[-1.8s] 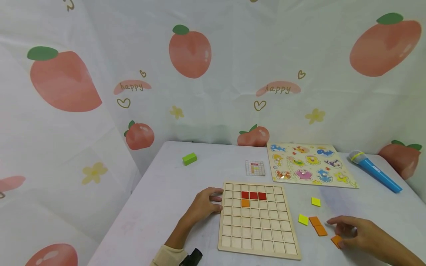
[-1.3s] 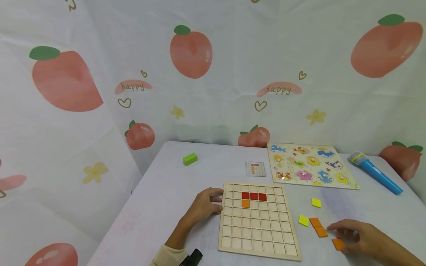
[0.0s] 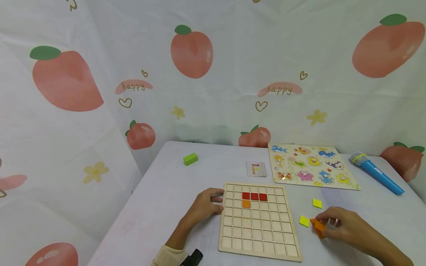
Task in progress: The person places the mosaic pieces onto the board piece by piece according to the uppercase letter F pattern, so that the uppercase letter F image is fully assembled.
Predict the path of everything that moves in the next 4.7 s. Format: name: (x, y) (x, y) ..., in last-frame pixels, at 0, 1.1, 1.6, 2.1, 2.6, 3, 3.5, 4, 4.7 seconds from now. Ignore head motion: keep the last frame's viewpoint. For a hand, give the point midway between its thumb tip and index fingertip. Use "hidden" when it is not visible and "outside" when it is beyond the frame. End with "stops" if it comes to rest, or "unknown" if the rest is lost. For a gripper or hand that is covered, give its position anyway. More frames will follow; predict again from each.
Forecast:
orange square tile: (319, 225) (281, 212) (267, 209) (254, 208) (248, 211) stops
right hand: (317, 228) (278, 216) (264, 213) (251, 213) (245, 214) (243, 216) (244, 217) (249, 213) (275, 215)

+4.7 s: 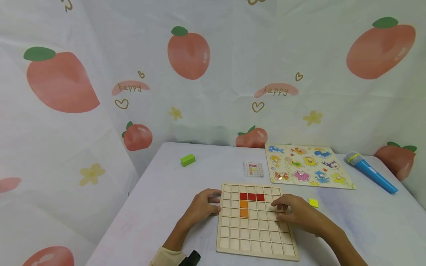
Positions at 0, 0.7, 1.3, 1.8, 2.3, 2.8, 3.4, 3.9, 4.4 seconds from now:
orange square tile: (313, 222) (313, 222) (313, 222) (312, 222) (312, 221) (303, 217) (284, 216) (270, 215) (255, 216)
right hand: (272, 215) (297, 218) (305, 221) (309, 223) (309, 224) (300, 220) (280, 220) (265, 219) (251, 221)

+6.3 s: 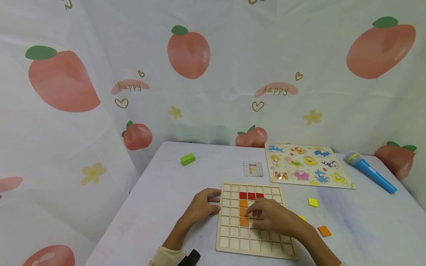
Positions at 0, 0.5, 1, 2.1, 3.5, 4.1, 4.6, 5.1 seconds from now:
orange square tile: (324, 231) hidden hidden (323, 230) (316, 227) (294, 220) (278, 218) (264, 220)
right hand: (247, 223) (268, 220) (289, 220) (315, 226) (314, 229) (291, 223) (274, 222) (260, 225)

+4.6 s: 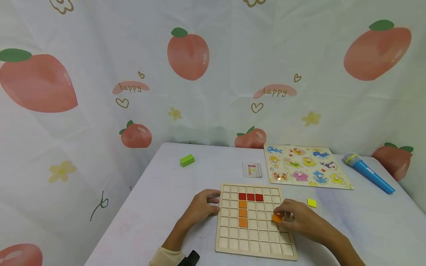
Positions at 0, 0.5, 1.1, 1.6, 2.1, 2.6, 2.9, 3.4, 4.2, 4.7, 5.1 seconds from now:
orange square tile: (277, 219) (264, 221) (250, 224) (245, 230) (244, 232) stops
right hand: (273, 222) (259, 226) (246, 229) (240, 234) (239, 237) (239, 238) (241, 237) (253, 232) (277, 225) (287, 222) (292, 222)

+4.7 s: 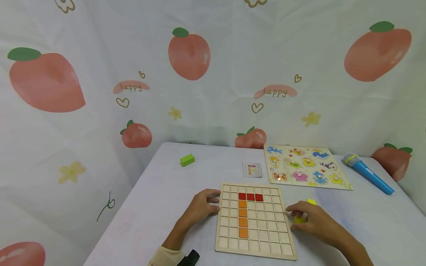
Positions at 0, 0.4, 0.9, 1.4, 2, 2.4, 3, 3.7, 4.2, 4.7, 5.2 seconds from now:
yellow square tile: (299, 220) (299, 220) (299, 220) (300, 219) (297, 218) (290, 215) (275, 212) (259, 210) (254, 211) stops
right hand: (287, 222) (291, 221) (297, 221) (298, 222) (295, 222) (288, 219) (271, 216) (255, 213) (251, 215) stops

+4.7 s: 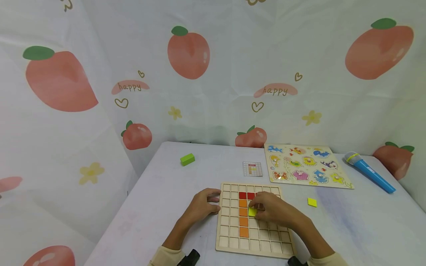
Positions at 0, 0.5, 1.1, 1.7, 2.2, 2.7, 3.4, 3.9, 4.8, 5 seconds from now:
yellow square tile: (312, 202) (312, 202) (312, 202) (312, 202) (312, 202) (312, 202) (312, 201) (312, 202) (300, 203) (294, 203)
right hand: (250, 215) (251, 215) (256, 214) (278, 208) (298, 205) (309, 204) (314, 203) (314, 205) (300, 206) (294, 206)

